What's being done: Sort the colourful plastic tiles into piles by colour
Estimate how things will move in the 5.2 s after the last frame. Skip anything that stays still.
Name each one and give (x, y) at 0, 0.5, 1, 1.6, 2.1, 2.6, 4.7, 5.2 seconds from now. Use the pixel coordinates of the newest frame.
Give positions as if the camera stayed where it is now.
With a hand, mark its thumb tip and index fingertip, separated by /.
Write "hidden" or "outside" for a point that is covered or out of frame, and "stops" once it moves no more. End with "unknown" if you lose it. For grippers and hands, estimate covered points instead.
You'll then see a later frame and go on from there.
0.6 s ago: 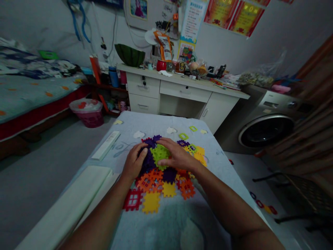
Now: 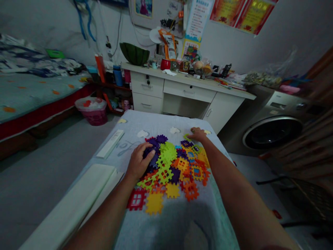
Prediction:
lime green frame tile: (188, 138) (181, 138) (166, 150) hidden hidden hidden hidden hidden
left hand: (153, 151)/(153, 147) (154, 152)/(153, 147) (151, 152)/(152, 150) (166, 162)/(166, 152) (170, 159)/(174, 148) (164, 164)/(173, 159) (157, 156)/(155, 140) (162, 151)/(156, 134)
right hand: (188, 137)/(192, 130) (183, 140)/(181, 133) (166, 161)/(163, 151) (192, 164)/(191, 154) (199, 158)/(198, 156) (195, 160)/(195, 152) (192, 142)/(193, 137) (175, 144)/(182, 138)

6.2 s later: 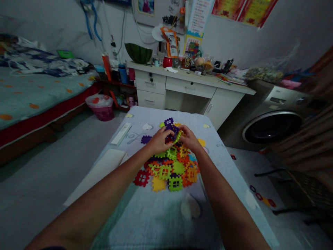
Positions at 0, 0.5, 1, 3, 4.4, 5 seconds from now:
pile of colourful plastic tiles: (171, 154) (173, 163) (174, 162) (171, 147) (171, 152) (173, 157)
red window tile: (142, 178) (148, 174) hidden (141, 178) stops
lime green window tile: (175, 183) (175, 183) (176, 184) (176, 192) stops
left hand: (171, 143)/(174, 137) (156, 179)/(159, 154) (162, 179)/(164, 148) (168, 156)/(168, 133) (173, 145)/(169, 130) (167, 125)/(169, 122)
right hand: (178, 138)/(177, 131) (191, 168)/(191, 148) (185, 179)/(188, 148) unknown

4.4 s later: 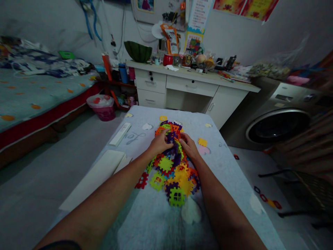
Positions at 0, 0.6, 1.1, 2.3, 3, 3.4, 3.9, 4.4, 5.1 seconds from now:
pile of colourful plastic tiles: (172, 153) (174, 158) (174, 158) (173, 160) (173, 154) (172, 152) (172, 151) (171, 152) (168, 152)
lime green window tile: (177, 197) (177, 197) (177, 197) (177, 197) (195, 201) (193, 191) (193, 191) (193, 182) hidden
left hand: (174, 145)/(170, 130) (167, 125)/(169, 121) (172, 124)/(168, 120) (161, 184)/(163, 151) (168, 184)/(169, 156) (164, 158)/(164, 141) (158, 167)/(159, 146) (165, 210)/(169, 185) (160, 179)/(164, 176)
right hand: (180, 139)/(178, 134) (184, 144)/(185, 133) (190, 137)/(188, 135) (185, 140)/(185, 131) (182, 183)/(180, 156) (180, 158)/(176, 146) (192, 165)/(193, 147) (194, 185)/(188, 169) (170, 187)/(170, 166)

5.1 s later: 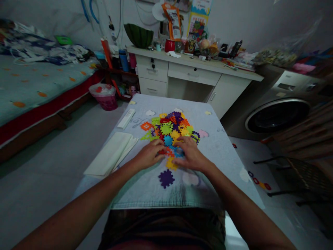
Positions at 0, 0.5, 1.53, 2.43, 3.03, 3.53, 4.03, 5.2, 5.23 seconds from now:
yellow square frame tile: hidden hidden hidden (162, 114) (162, 114) (171, 114) (180, 115) (179, 113) (179, 113)
solid purple square tile: (166, 178) (166, 179) (174, 127) hidden hidden hidden hidden hidden hidden
left hand: (164, 156)/(167, 154) (156, 144)/(156, 136) (159, 148)/(156, 133) (156, 124)/(152, 121) (156, 124)/(155, 120) (156, 124)/(154, 120) (157, 125)/(155, 121) (152, 121)/(154, 120) (151, 121)/(154, 120)
right hand: (173, 161)/(173, 145) (166, 186)/(161, 166) (173, 132)/(173, 125) (168, 112)/(170, 112) (165, 107)/(164, 109) (163, 119)/(161, 119) (183, 116)/(183, 115) (170, 123)/(164, 120) (170, 123)/(163, 120)

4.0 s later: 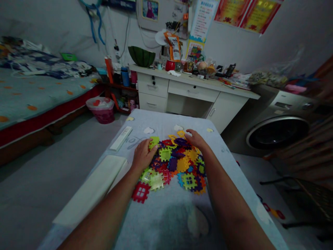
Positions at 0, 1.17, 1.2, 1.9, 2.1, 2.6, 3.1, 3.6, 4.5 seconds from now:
purple square frame tile: hidden hidden hidden hidden hidden (182, 145) (183, 136) (179, 125) (177, 125)
yellow square frame tile: (182, 134) (182, 133) (182, 133) (181, 133) (175, 137) stops
left hand: (156, 146)/(154, 141) (151, 143)/(153, 140) (150, 142)/(153, 140) (157, 148)/(156, 143) (157, 149)/(156, 143) (156, 147)/(155, 143) (157, 147)/(156, 143) (158, 150)/(157, 143) (157, 147)/(157, 143)
right hand: (185, 135)/(184, 133) (172, 145)/(164, 142) (171, 145)/(163, 142) (185, 135)/(182, 131) (182, 135)/(178, 132) (182, 150)/(179, 146) (186, 134)/(185, 137) (182, 124)/(183, 123) (181, 133)/(177, 130)

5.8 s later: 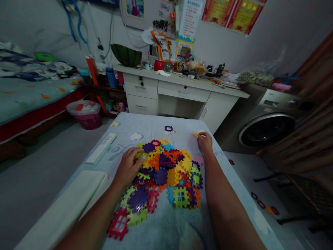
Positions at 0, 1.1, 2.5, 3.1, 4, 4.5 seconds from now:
yellow square frame tile: (197, 134) (199, 131) (187, 133) (195, 131) (193, 133) (193, 133)
left hand: (144, 156)/(144, 152) (147, 158)/(146, 153) (148, 150)/(147, 147) (148, 151)/(148, 147) (147, 149)/(147, 147) (146, 148)/(146, 146)
right hand: (199, 136)/(198, 135) (195, 138)/(196, 134) (188, 137)/(186, 135) (200, 137)/(198, 134) (194, 148)/(190, 146) (182, 154)/(181, 143)

